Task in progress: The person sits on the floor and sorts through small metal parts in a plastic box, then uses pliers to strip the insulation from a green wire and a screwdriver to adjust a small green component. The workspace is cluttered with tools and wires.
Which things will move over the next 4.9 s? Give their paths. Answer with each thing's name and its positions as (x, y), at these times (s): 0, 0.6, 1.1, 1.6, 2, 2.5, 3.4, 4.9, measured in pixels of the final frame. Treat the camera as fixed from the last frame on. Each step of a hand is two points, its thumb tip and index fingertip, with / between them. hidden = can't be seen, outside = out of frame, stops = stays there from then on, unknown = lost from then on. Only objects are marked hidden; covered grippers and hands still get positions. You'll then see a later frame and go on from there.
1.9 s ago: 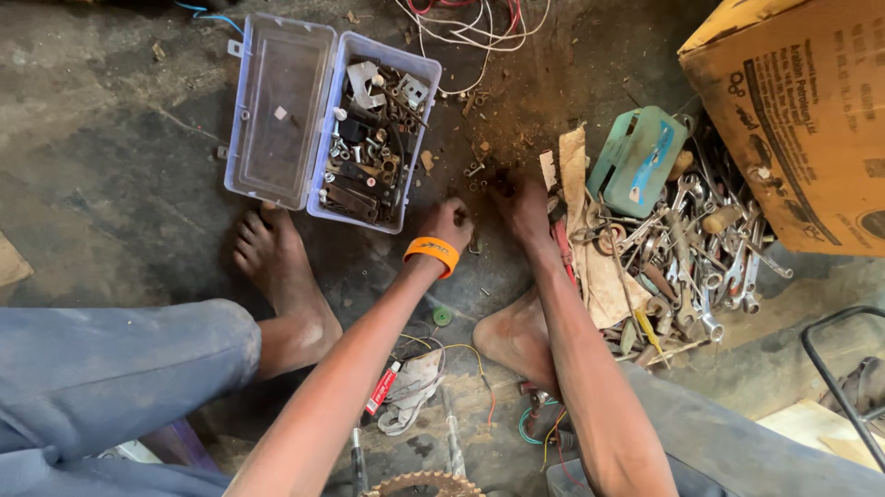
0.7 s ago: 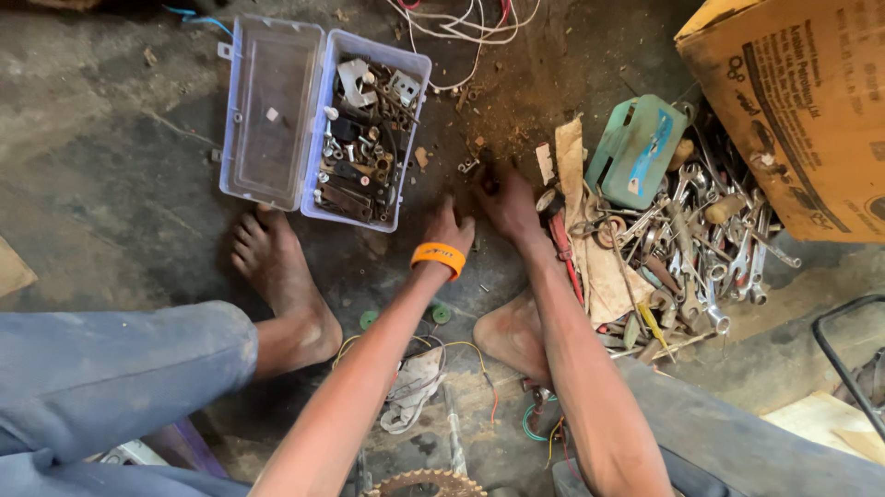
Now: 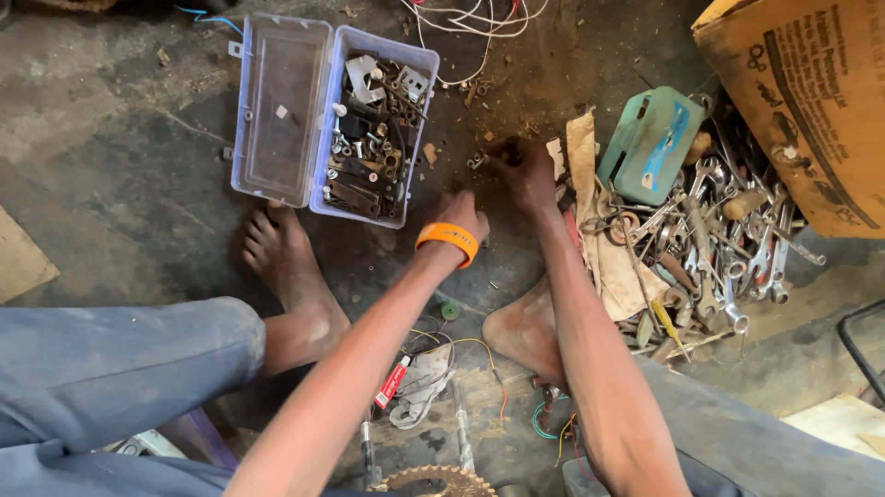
left hand: (482, 207)/(471, 199) (449, 164)/(441, 163) (450, 167)/(445, 167) (466, 175)/(474, 189) (481, 166)/(471, 158) (478, 167)/(478, 145) (488, 164)/(487, 154) (485, 175)/(500, 188)
right hand: (482, 155)/(488, 144) (510, 155)/(507, 161) (498, 175)/(512, 172) (535, 156)/(522, 164) (491, 179)/(490, 168) (512, 167)/(511, 164) (519, 162)/(518, 179) (500, 169)/(509, 169)

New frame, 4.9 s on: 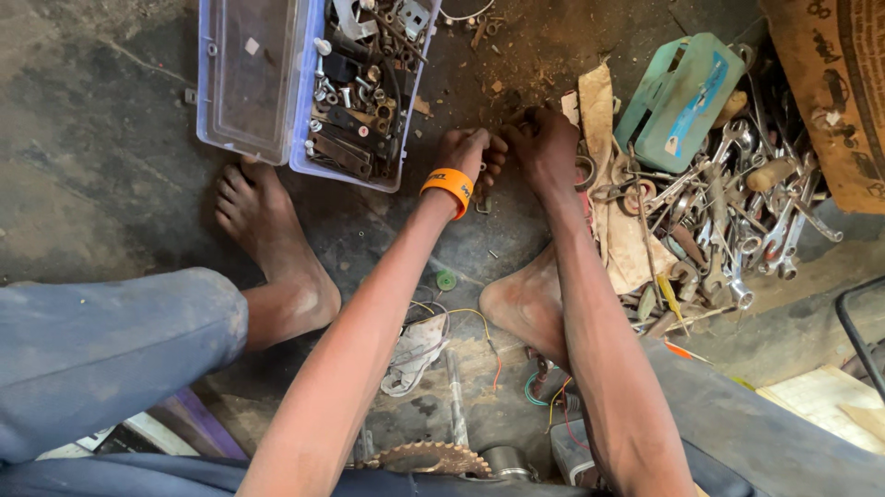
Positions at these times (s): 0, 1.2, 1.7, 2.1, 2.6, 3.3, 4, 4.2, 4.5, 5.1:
left hand: (488, 130)/(503, 145) (516, 119)/(507, 116) (505, 108)/(500, 114) (497, 103)/(497, 109) (380, 37)/(375, 31) outside/(398, 2) (460, 160)/(465, 135) (440, 118)/(443, 92) (496, 131)/(482, 89) (493, 136)/(485, 100)
right hand: (505, 123)/(514, 123) (532, 116)/(524, 109) (527, 111)/(518, 96) (527, 113)/(519, 100) (420, 78)/(399, 48) (589, 67)/(582, 54) (560, 93)/(559, 79) (560, 93)/(561, 71) (557, 85)/(558, 69) (542, 93)/(535, 73)

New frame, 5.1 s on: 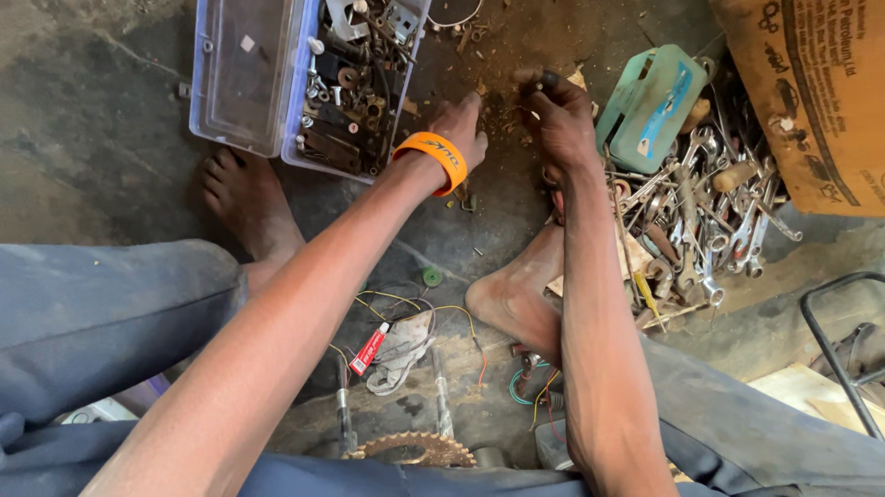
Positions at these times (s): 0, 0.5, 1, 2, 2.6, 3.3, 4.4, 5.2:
small white paper scrap: (538, 109) (538, 109) (538, 109) (538, 109) (538, 109) (538, 109) (497, 116) (490, 109)
small grey metal fitting: hidden (509, 91) (540, 74) (593, 79) (566, 52) hidden hidden hidden
left hand: (480, 136)/(472, 103) (499, 83)/(483, 82) (517, 79)/(523, 63) (570, 76)/(589, 52) (557, 30)/(563, 36) (489, 42)/(488, 48) (447, 175)/(449, 157) (425, 170)/(430, 149)
right hand: (526, 95)/(518, 76) (507, 96)/(495, 96) (556, 66)/(559, 53) (618, 77)/(623, 51) (592, 33)/(583, 25) (613, 25)/(599, 14) (500, 136)/(504, 128) (504, 132)/(510, 122)

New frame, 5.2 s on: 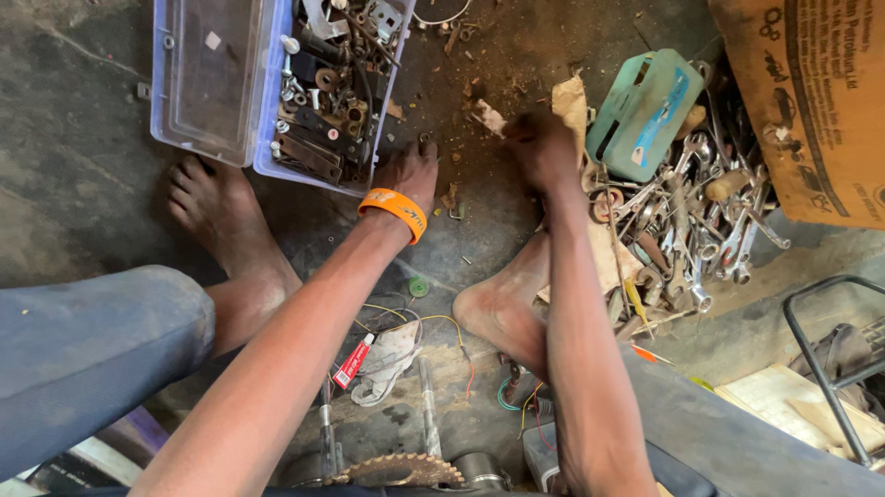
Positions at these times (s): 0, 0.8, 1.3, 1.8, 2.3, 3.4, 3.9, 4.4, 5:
left hand: (418, 174)/(423, 152) (438, 171)/(435, 137) (428, 58)/(437, 61) (431, 67)/(422, 69) (425, 111)/(414, 99) (454, 34)/(429, 31) (454, 15)/(421, 17) outside outside
right hand: (501, 136)/(506, 126) (474, 122)/(485, 119) (509, 78)/(507, 72) (469, 65)/(484, 50) (466, 69)/(470, 64) (438, 19)/(450, 15) unknown

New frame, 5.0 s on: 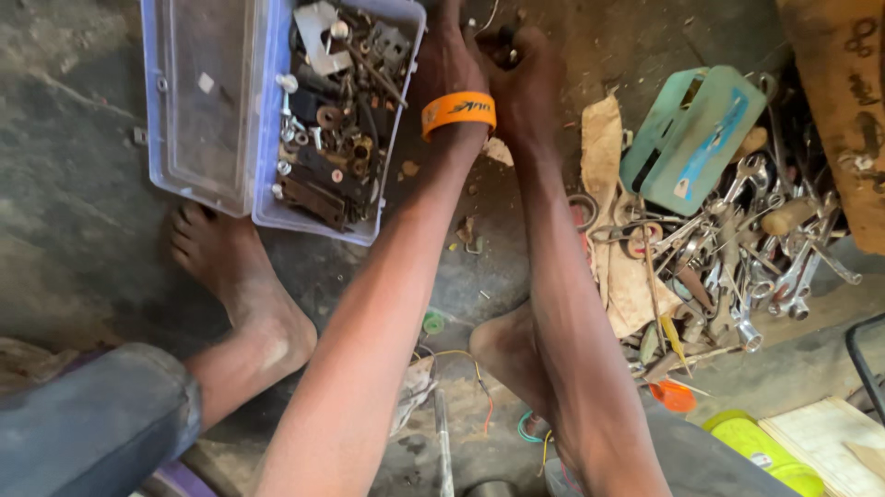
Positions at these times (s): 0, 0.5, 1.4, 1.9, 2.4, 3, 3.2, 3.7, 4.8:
left hand: (462, 11)/outside (451, 123)/(452, 134) (404, 118)/(397, 90) (446, 142)/(439, 131) (458, 173)/(451, 181) (470, 232)/(469, 218) (472, 240)/(474, 236) (456, 251)/(464, 232) (312, 201)/(342, 154)
right hand: (457, 13)/(479, 12) (450, 23)/(468, 15) (463, 181)/(462, 143) outside outside outside outside/(766, 490) outside/(738, 455) (620, 444)/(637, 392)

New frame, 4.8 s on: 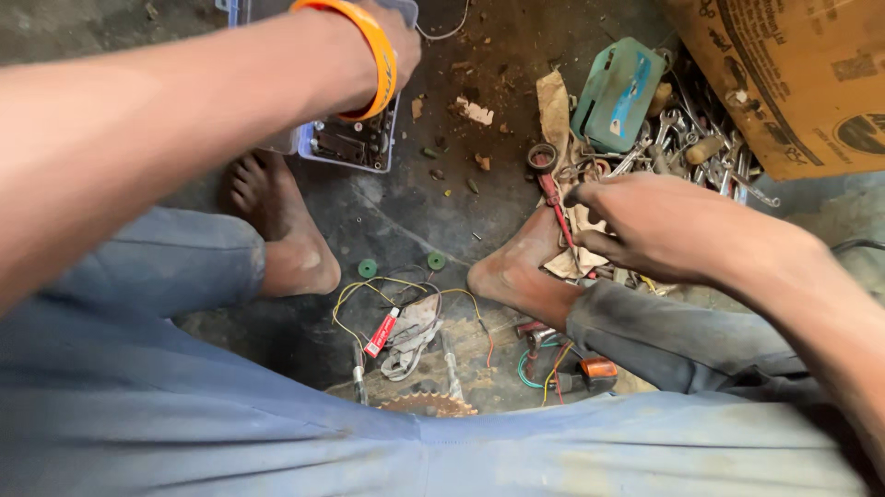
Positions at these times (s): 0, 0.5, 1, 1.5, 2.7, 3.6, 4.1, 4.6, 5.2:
small green component: (429, 152) (453, 179) (484, 212) (522, 254) (533, 239) (535, 231) (509, 224) (457, 241) (419, 218)
left hand: (353, 104)/(373, 75) (355, 116)/(381, 67) (444, 187)/(453, 131) (484, 212)/(493, 195) (505, 204)/(519, 185) (507, 199)/(513, 176) (498, 191)/(502, 184) (457, 229)/(469, 199) (437, 207)/(456, 176)
right hand: (576, 241)/(586, 214) (420, 152)/(426, 141) (460, 178)/(458, 170) (518, 242)/(510, 230) (536, 230)/(531, 205) (534, 230)/(530, 197) (516, 203)/(506, 191) (578, 171)/(573, 155) (682, 280)/(689, 276)

